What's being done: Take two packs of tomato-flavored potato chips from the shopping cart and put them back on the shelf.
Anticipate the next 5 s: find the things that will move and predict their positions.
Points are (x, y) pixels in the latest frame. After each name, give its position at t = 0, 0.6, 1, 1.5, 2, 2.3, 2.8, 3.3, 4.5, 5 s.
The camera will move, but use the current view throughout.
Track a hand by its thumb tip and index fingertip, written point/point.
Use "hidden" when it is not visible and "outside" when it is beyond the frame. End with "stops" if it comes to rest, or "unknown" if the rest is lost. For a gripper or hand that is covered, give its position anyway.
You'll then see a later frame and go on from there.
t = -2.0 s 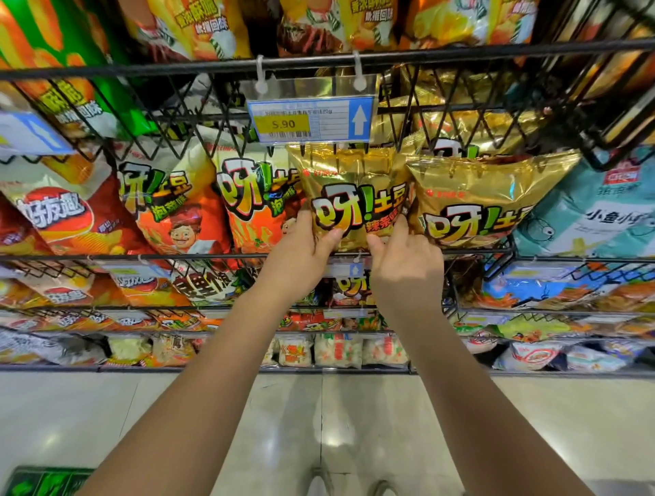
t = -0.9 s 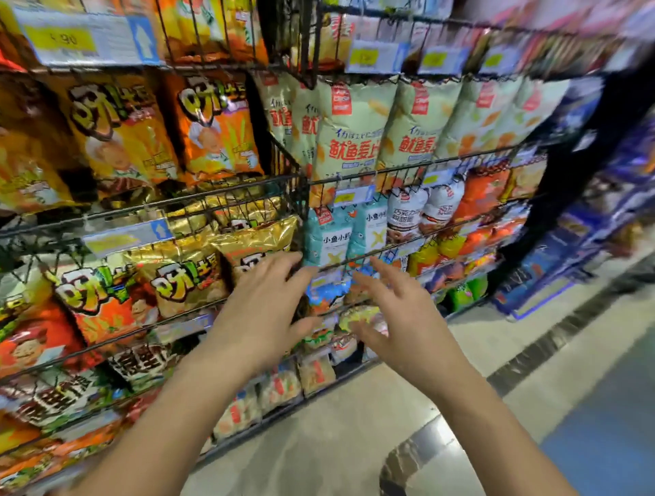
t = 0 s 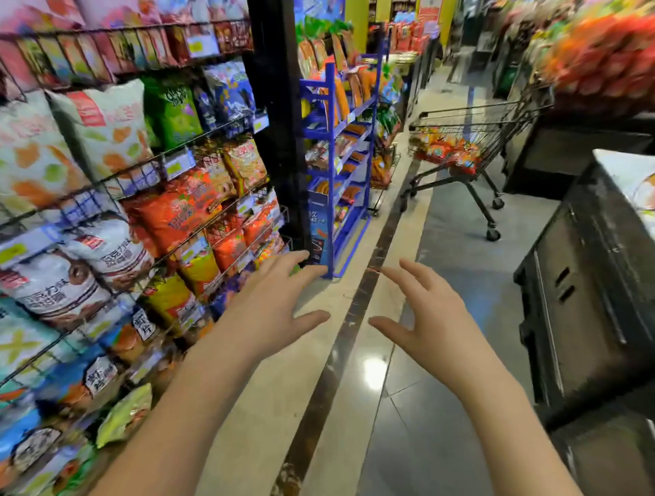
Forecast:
left hand: (330, 312)/(327, 263) (392, 194)/(396, 171) (410, 148)/(415, 132) (446, 118)/(447, 108) (452, 103)/(452, 95) (446, 96)/(447, 90) (448, 94)/(448, 89) (448, 95)/(445, 92) (425, 130)/(419, 131) (425, 132)/(418, 133)
right hand: (371, 321)/(381, 268) (413, 197)/(424, 174) (426, 147)/(436, 131) (463, 112)/(470, 104) (465, 101)/(471, 93) (460, 95)/(466, 91) (458, 93)/(462, 89) (456, 93)/(458, 91) (439, 118)/(440, 120) (439, 124)/(440, 125)

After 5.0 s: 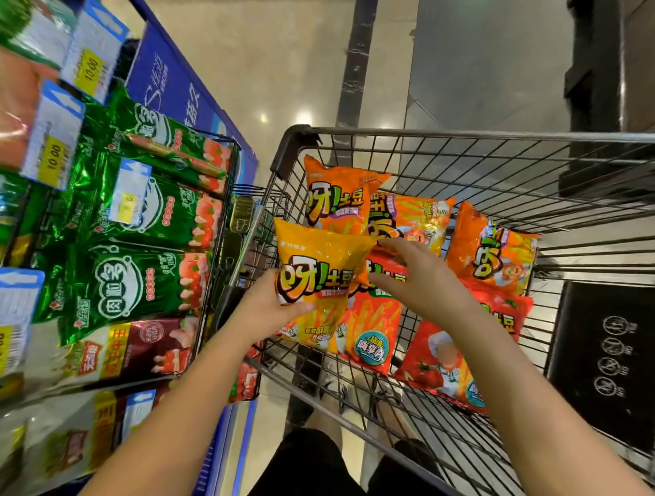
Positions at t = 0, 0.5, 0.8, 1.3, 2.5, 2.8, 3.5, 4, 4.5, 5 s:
yellow potato chip bag: (316, 283) (311, 285) (310, 289) (319, 290) (311, 238) (255, 300) outside hidden hidden hidden
orange potato chip bag: (341, 199) (341, 199) (340, 199) (392, 229) (529, 281) (469, 289) outside hidden hidden hidden
left hand: (313, 307)/(292, 276) (309, 301)/(291, 272) (303, 307)/(290, 275) (315, 310)/(301, 274) (198, 248)/(214, 185) (23, 489)/(97, 286) unknown
right hand: (369, 275)/(380, 237) (359, 236)/(375, 218) (351, 241)/(359, 227) (389, 250)/(405, 238) (594, 347)/(551, 267) (559, 354)/(496, 274) unknown

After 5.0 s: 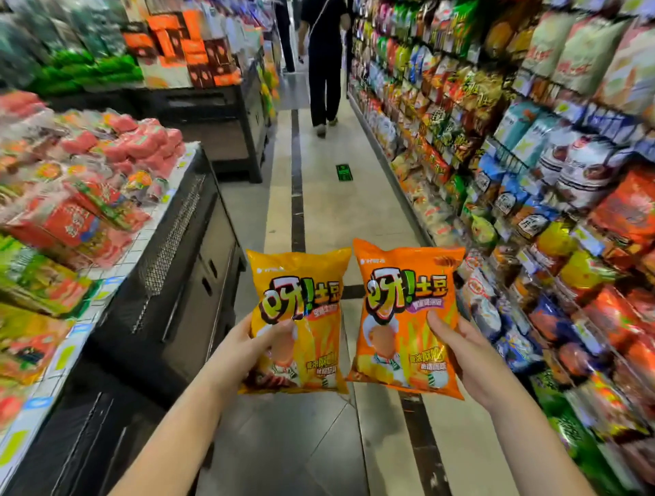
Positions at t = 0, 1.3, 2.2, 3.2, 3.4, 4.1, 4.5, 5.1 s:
yellow potato chip bag: (298, 321) (281, 131) (362, 76) (445, 34) (454, 32) (463, 30) stops
orange potato chip bag: (407, 318) (326, 136) (397, 87) (476, 50) (485, 50) (512, 39) (532, 46) (540, 53)
left hand: (291, 319)/(289, 311) (280, 125)/(279, 133) (359, 73)/(362, 76) (442, 34)/(443, 32) (451, 32)/(451, 33) (459, 27)/(462, 33) (460, 25)/(465, 34) (463, 27)/(467, 37)
right hand: (429, 316)/(417, 308) (328, 122)/(330, 132) (397, 73)/(401, 79) (468, 38)/(474, 42) (477, 38)/(481, 44) (508, 21)/(508, 31) (525, 13)/(548, 37) (534, 42)/(553, 44)

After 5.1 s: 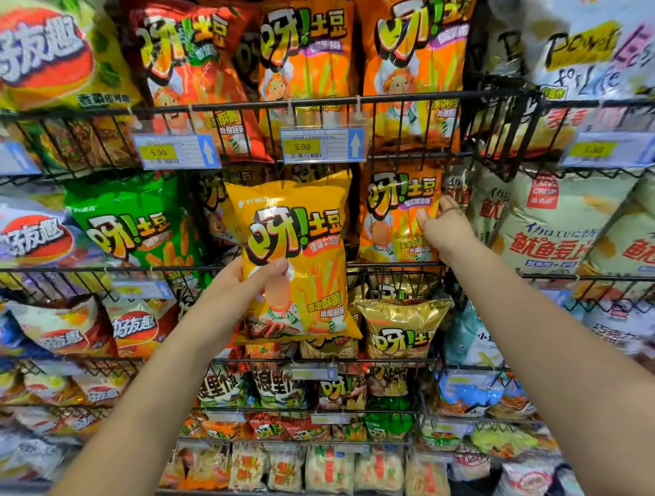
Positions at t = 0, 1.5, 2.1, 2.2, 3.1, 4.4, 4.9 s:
yellow potato chip bag: (293, 256) (306, 220) (311, 212) (313, 211) (312, 213) hidden hidden
orange potato chip bag: (400, 213) (415, 213) (415, 213) (415, 213) (415, 213) (415, 213) hidden
left hand: (287, 256)/(284, 263) (289, 185)/(267, 186) (292, 207)/(274, 183) (292, 219)/(279, 184) (308, 231)/(280, 199) outside unknown
right hand: (423, 208)/(444, 199) (322, 195)/(338, 200) (320, 203)/(350, 181) (325, 210)/(351, 185) (321, 230)/(354, 193) outside unknown

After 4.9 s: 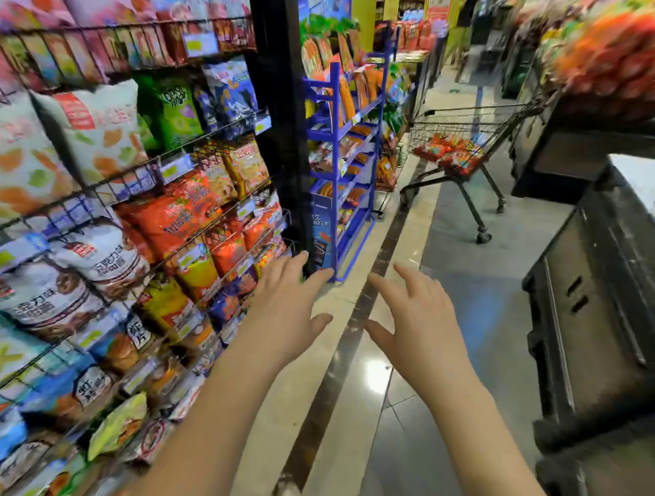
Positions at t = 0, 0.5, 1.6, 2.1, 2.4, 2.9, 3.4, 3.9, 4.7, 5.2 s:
left hand: (334, 309)/(332, 261) (378, 204)/(384, 179) (446, 124)/(449, 112) (445, 106)/(448, 98) (446, 96)/(450, 89) (454, 97)/(457, 91) (462, 103)/(463, 101) (457, 121)/(453, 122) (453, 134)/(445, 138) (455, 134)/(446, 142)
right hand: (366, 329)/(373, 280) (403, 203)/(410, 177) (464, 121)/(470, 109) (460, 109)/(466, 100) (460, 99)/(467, 92) (468, 96)/(473, 91) (473, 106)/(477, 104) (471, 125)/(475, 124) (471, 151)/(474, 148) (475, 144)/(478, 142)

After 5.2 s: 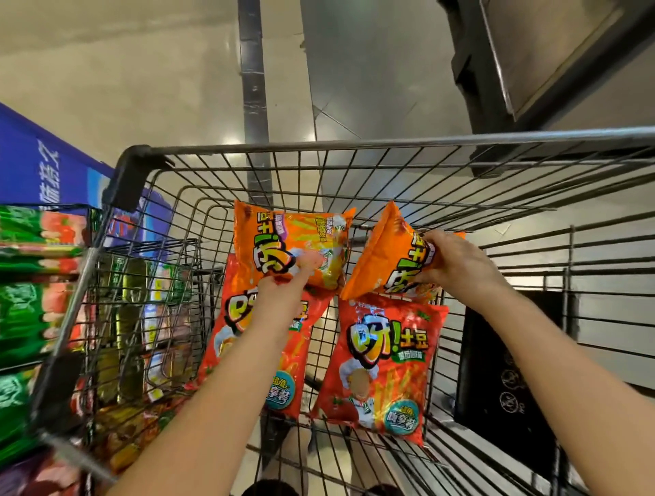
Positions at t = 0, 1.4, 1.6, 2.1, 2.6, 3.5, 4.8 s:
orange potato chip bag: (292, 246) (251, 272) (226, 263) (137, 292) (152, 349) hidden hidden
orange potato chip bag: (399, 258) (452, 297) (482, 317) (483, 359) outside hidden hidden
left hand: (316, 261)/(292, 275) (255, 314)/(186, 264) (185, 325)/(123, 227) unknown
right hand: (414, 279)/(419, 242) (474, 326)/(484, 287) (535, 347)/(526, 293) (599, 433)/(576, 271) unknown

